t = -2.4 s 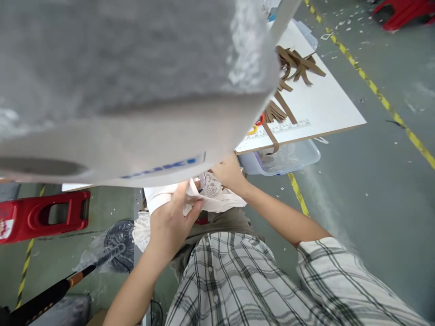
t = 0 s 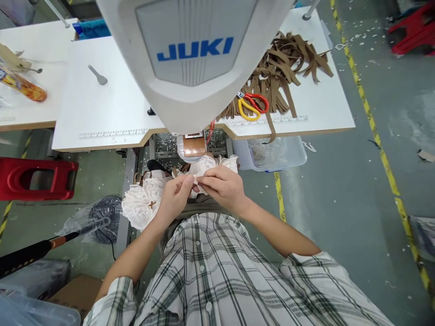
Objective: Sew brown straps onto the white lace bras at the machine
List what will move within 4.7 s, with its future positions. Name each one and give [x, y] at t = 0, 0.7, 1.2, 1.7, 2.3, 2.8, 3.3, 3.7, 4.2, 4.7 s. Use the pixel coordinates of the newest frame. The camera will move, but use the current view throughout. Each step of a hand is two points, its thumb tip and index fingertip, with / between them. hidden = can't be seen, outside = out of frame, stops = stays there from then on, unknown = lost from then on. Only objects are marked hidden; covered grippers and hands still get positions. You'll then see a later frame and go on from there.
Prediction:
red and yellow scissors: [251, 105] [260, 103] [279, 124] [209, 191] [205, 195] [201, 193] [248, 97] stops
white lace bra with brown straps: [207, 172] [207, 177] [202, 179] [201, 180] [197, 179] [198, 178] [203, 176] [202, 179] [198, 183] [186, 170]
left hand: [193, 178]/[195, 191] [186, 174]/[187, 187] [183, 174]/[186, 185] [188, 177]/[188, 187] [182, 176]/[184, 184] [180, 175]/[184, 183] [184, 173]/[187, 182] [183, 181]/[185, 178] unknown
right hand: [200, 184]/[195, 185] [256, 108]/[260, 95] [273, 132]/[277, 118] [218, 197]/[215, 184] [218, 203]/[212, 186] [217, 197]/[212, 186] [235, 137]/[235, 122] [211, 167]/[210, 169] [211, 171]/[212, 178] [195, 158]/[200, 161]

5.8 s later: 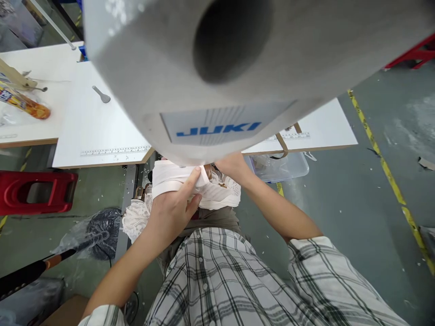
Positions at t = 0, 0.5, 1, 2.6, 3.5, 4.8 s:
white lace bra with brown straps: [194, 186] [193, 185] [199, 185] [211, 187] [228, 215] [143, 230]
white lace bra with brown straps: hidden hidden hidden hidden [246, 194] [201, 202]
left hand: [197, 195]/[197, 169] [198, 194]/[197, 169] [201, 194]/[197, 168] [208, 197]/[186, 167] [211, 213]/[201, 194] [139, 245]/[139, 259]

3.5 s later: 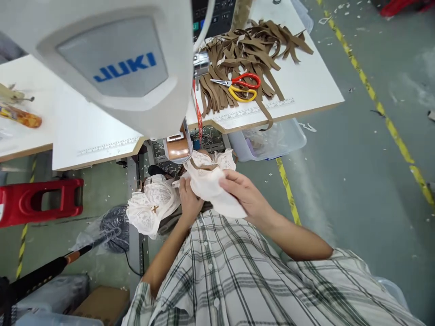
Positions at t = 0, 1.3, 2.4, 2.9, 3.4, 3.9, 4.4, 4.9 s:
white lace bra with brown straps: [214, 188] [141, 216] [145, 215] [142, 204] stops
white lace bra with brown straps: [219, 160] [191, 182] hidden [222, 214] [217, 199] [221, 187] [219, 196] [216, 197]
left hand: [205, 193]/[193, 177] [141, 229]/[143, 241] [122, 228]/[122, 222] [235, 210]/[231, 210] [184, 198]/[187, 203] [175, 179]/[176, 174] [208, 185]/[211, 182] [205, 187]/[206, 187]
right hand: [218, 183]/[214, 184] [182, 196]/[183, 176] unknown

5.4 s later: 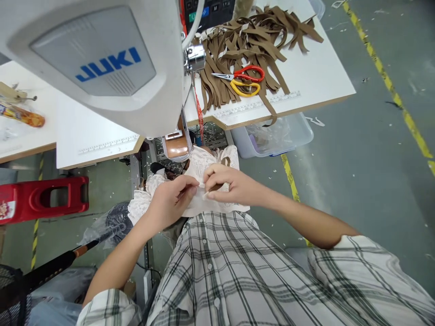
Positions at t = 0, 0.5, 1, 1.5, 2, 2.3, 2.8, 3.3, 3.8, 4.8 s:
white lace bra with brown straps: [212, 199] [209, 204] [201, 199] [202, 195] [205, 192] [206, 190] [203, 188] [191, 172] [186, 172] [197, 158]
left hand: [193, 189]/[197, 186] [190, 193]/[192, 196] [192, 185]/[194, 184] [185, 183]/[188, 183] [188, 181]/[192, 180] [190, 178]/[192, 178] [184, 169]/[187, 173] [161, 163]/[172, 154] [161, 164]/[174, 155] [173, 157]/[175, 148]
right hand: [210, 192]/[208, 194] [201, 198]/[202, 205] [201, 190]/[198, 198] [199, 177]/[196, 182] [201, 174]/[201, 180] [199, 176]/[198, 181] [192, 167]/[193, 171] [180, 148]/[189, 149] [183, 153]/[174, 147] [185, 133]/[179, 137]

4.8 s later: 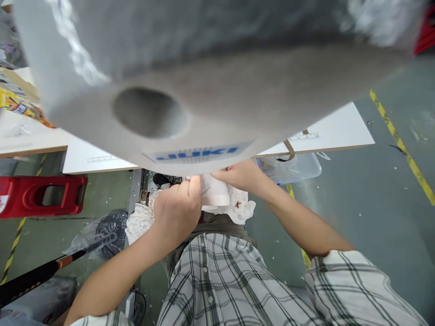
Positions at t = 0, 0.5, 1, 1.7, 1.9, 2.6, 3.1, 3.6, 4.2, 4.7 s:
red and yellow scissors: [268, 128] [268, 128] [268, 128] [268, 128] [268, 128] [268, 128] [268, 128] [261, 113] [273, 216] [215, 235]
white lace bra with brown straps: [221, 195] [223, 195] [217, 194] [211, 247] [172, 236] [196, 228] [203, 229] [220, 230] [215, 239] [208, 236]
left hand: [195, 189]/[198, 179] [194, 189]/[198, 178] [188, 191]/[193, 177] [189, 216]/[196, 216] [159, 215]/[165, 215] [177, 207]/[181, 214] [184, 207]/[189, 212] [195, 211]/[192, 222] [192, 207]/[195, 215] [192, 215]/[197, 220]
right hand: [211, 167]/[204, 169] [211, 166]/[210, 171] [212, 168]/[209, 168] [207, 242]/[215, 248] [172, 237]/[169, 214] [186, 217]/[185, 211] [189, 208]/[185, 204] [270, 114]/[267, 100] [270, 208]/[266, 189] [222, 232]/[216, 217]

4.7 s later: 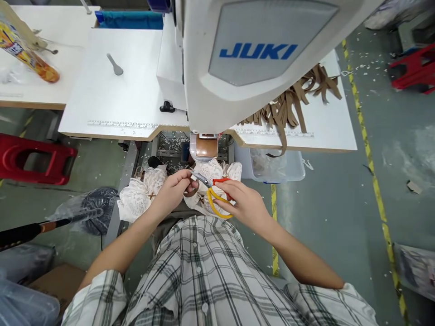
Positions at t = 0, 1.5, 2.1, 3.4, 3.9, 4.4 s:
red and yellow scissors: [216, 193] [266, 111] [287, 105] [287, 105] [287, 105] hidden
white lace bra with brown straps: [206, 199] [214, 201] [222, 195] [222, 161] [223, 161] [218, 164]
left hand: [193, 180]/[197, 185] [183, 164]/[191, 166] [220, 176]/[213, 187] [201, 152]/[202, 145] stops
right hand: [218, 200]/[214, 186] [266, 119]/[264, 112] [225, 169]/[210, 171] [214, 122]/[215, 124] [215, 121]/[214, 122] [214, 127]/[212, 129]

